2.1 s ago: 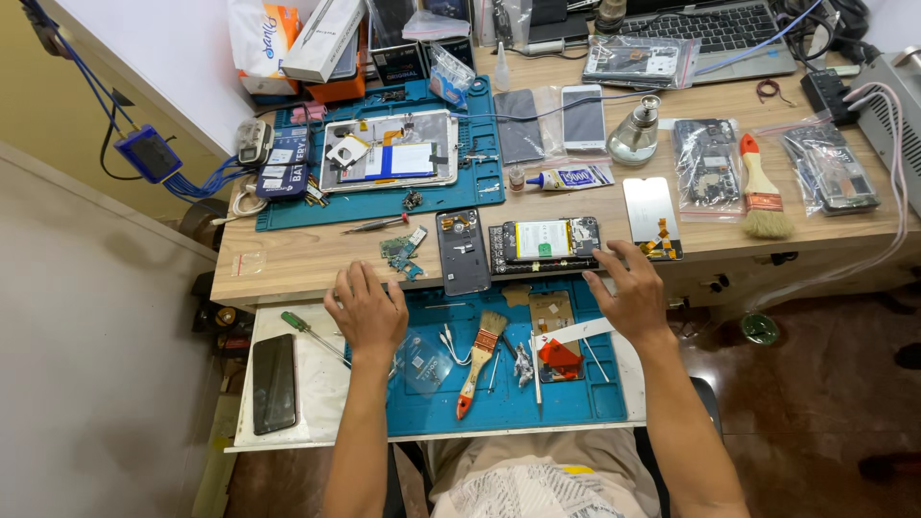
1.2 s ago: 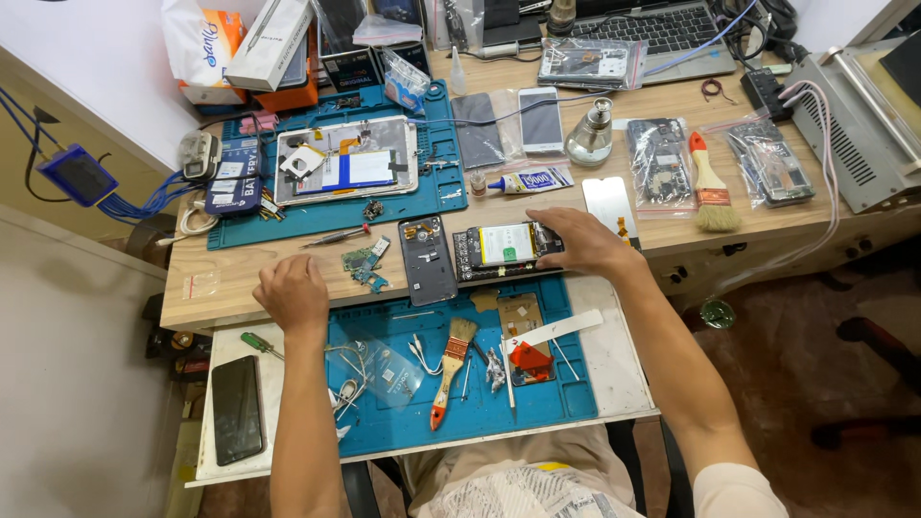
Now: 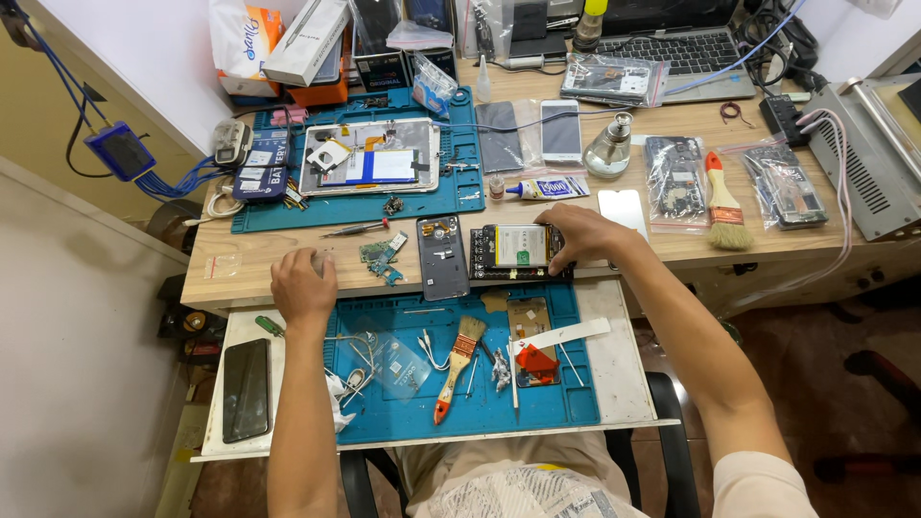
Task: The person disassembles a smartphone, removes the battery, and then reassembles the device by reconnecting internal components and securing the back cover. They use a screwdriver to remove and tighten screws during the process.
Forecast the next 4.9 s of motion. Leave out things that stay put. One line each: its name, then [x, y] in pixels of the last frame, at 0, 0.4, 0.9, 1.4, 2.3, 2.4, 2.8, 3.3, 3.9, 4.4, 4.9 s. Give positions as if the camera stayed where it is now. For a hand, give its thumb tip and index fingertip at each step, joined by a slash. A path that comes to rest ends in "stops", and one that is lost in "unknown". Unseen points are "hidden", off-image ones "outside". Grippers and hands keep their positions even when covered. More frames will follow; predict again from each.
opened smartphone body with battery: [524, 246] [522, 242] [527, 243] [514, 259] [483, 280] [482, 282] [460, 285] [376, 278] [382, 280] stops
SIM card tray: hidden hidden hidden hidden hidden hidden hidden hidden hidden [461, 225] [488, 219]
left hand: [328, 260]/[315, 254] [326, 261]/[315, 255] [321, 261]/[307, 253] [408, 266]/[398, 249] [489, 290]/[480, 277] [490, 291]/[479, 278] [466, 288]/[459, 280] [378, 276]/[368, 269] [383, 276]/[376, 272] stops
right hand: [552, 274]/[538, 222] [550, 270]/[538, 217] [543, 256]/[538, 226] [540, 269]/[527, 238] [507, 298]/[502, 268] [504, 295]/[500, 269] [499, 295]/[495, 270] [460, 263]/[455, 250] [446, 256]/[445, 248] [465, 228]/[465, 227] [455, 250]/[455, 247]

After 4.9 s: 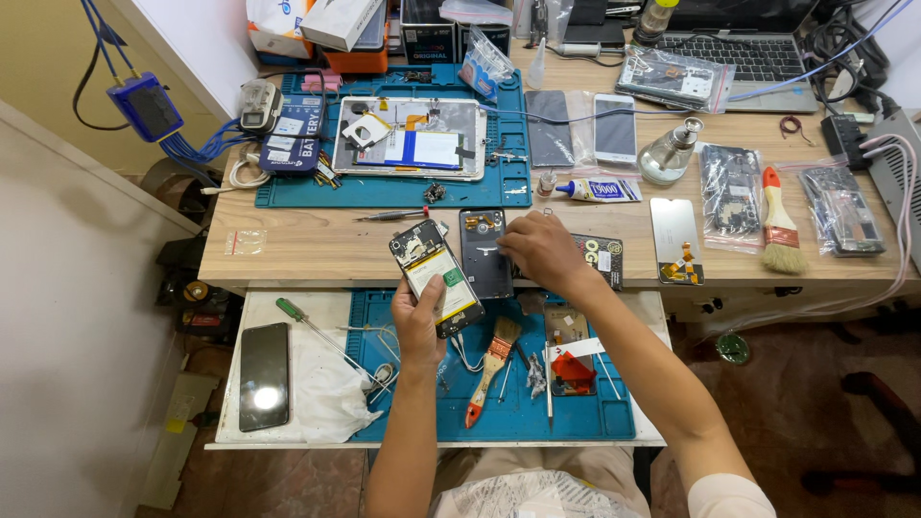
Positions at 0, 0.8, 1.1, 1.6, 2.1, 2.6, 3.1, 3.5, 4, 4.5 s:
small metal bracket: [489, 252] [497, 231] [549, 219] [559, 222] stops
right hand: [503, 248]/[503, 246] [500, 235]/[494, 233] [550, 218]/[548, 211] [478, 263]/[478, 259] [475, 261]/[481, 255] [471, 260]/[468, 255] [471, 258]/[462, 252] [572, 216]/[568, 195] [571, 226]/[563, 205] [521, 272]/[525, 262]

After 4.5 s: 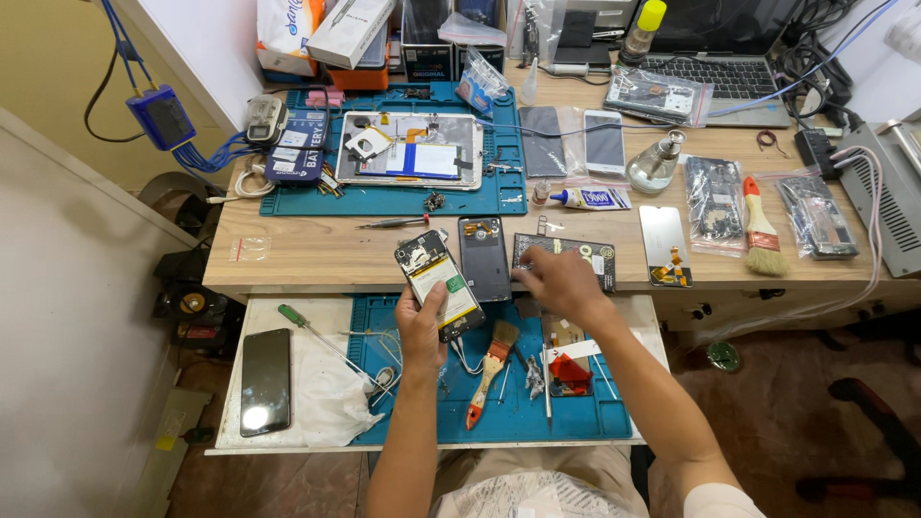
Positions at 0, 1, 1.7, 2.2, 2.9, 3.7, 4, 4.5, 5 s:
opened smartphone body with battery: [439, 286] [448, 286] [508, 288] [532, 283] [554, 265] stops
dark phone back cover: [484, 259] [517, 259] [613, 231] [619, 230] [634, 235] [614, 242] [595, 241] [576, 248] [581, 250]
left hand: [444, 283]/[434, 276] [454, 286]/[445, 278] [522, 284]/[512, 278] [535, 287]/[529, 278] [570, 276]/[557, 274] [561, 281]/[550, 281] [551, 291]/[546, 286] [512, 250]/[507, 240] [559, 288]/[558, 225]
right hand: [519, 275]/[523, 266] [546, 268]/[545, 263] [642, 237]/[636, 234] [648, 241]/[642, 234] [663, 249]/[657, 241] [628, 258]/[633, 248] [607, 255]/[608, 245] [597, 257]/[593, 261] [596, 258]/[591, 266]

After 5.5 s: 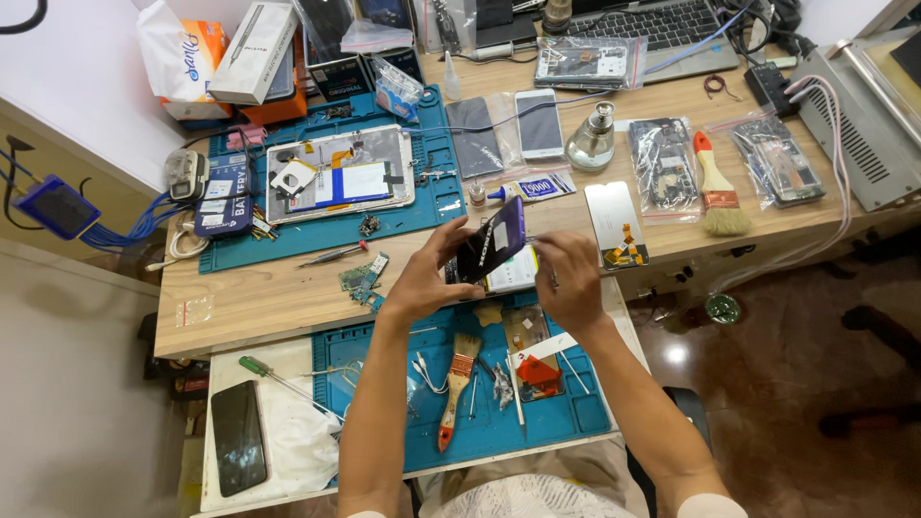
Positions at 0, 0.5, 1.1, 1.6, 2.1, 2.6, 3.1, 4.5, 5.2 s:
dark phone back cover: [489, 245] [484, 240] [456, 246] [460, 239] [455, 239] [446, 234] stops
left hand: [487, 299]/[465, 217] [487, 303]/[452, 216] [479, 298]/[440, 223] [484, 287]/[440, 219] [477, 287]/[436, 221] [474, 283]/[435, 220] stops
right hand: [541, 255]/[531, 247] [491, 270]/[481, 260] [482, 265]/[481, 264] [483, 260]/[481, 255] [482, 264]/[479, 258] [480, 260]/[475, 259] stops

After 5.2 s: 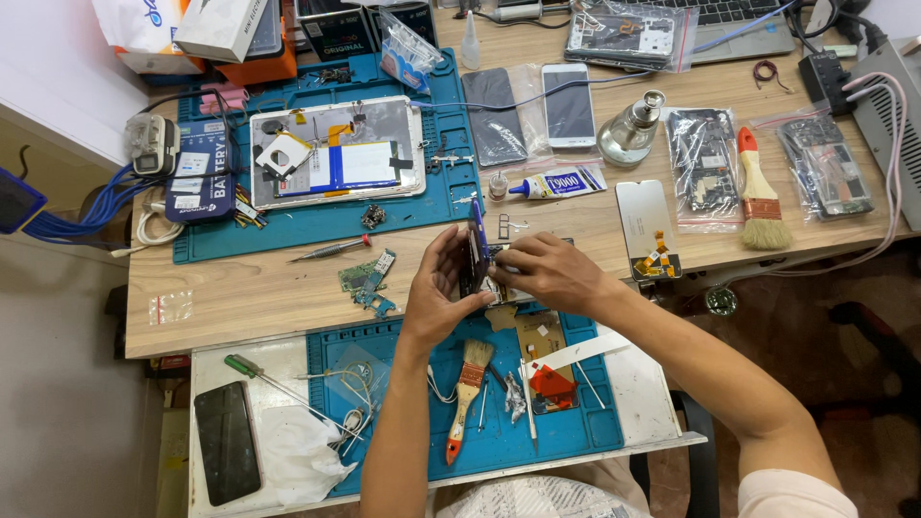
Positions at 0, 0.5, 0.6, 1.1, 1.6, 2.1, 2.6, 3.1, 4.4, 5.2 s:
dark phone back cover: [475, 249] [462, 244] [456, 244] [427, 253] [421, 266] [423, 279] [410, 276] stops
left hand: [496, 299]/[455, 227] [467, 264]/[460, 218] [472, 259]/[465, 220] [467, 264]/[444, 241] [425, 279]/[403, 259] [416, 313]/[399, 293] [433, 316]/[426, 306] [483, 272]/[488, 268] [480, 281]/[481, 274] [483, 282]/[484, 271]
right hand: [506, 274]/[497, 274] [502, 276]/[492, 278] [505, 274]/[493, 277] [511, 269]/[498, 274] [500, 304]/[495, 277] [496, 303]/[497, 277] [493, 305]/[495, 276] [498, 315]/[501, 274] stops

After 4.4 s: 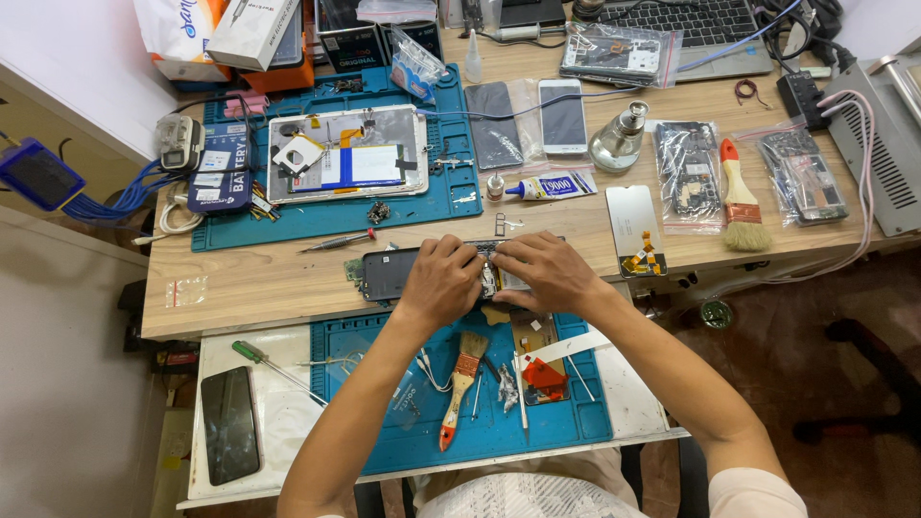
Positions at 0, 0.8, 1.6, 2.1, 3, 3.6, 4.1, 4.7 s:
small metal bracket: [514, 224] [514, 224] [514, 224] [514, 224] [511, 219] [510, 238] [508, 279] [506, 297]
left hand: [476, 274]/[477, 267] [478, 274]/[480, 263] [478, 273]/[481, 261] [478, 272]/[481, 262] [466, 274]/[477, 255] [453, 272]/[462, 245] [498, 288]/[506, 281] [490, 293]/[504, 303]
right hand: [494, 298]/[494, 262] [493, 302]/[491, 266] [487, 304]/[486, 265] [485, 307]/[486, 263] [511, 221]/[512, 220] [512, 239]/[511, 228] [519, 268]/[518, 261] [520, 296]/[514, 296]

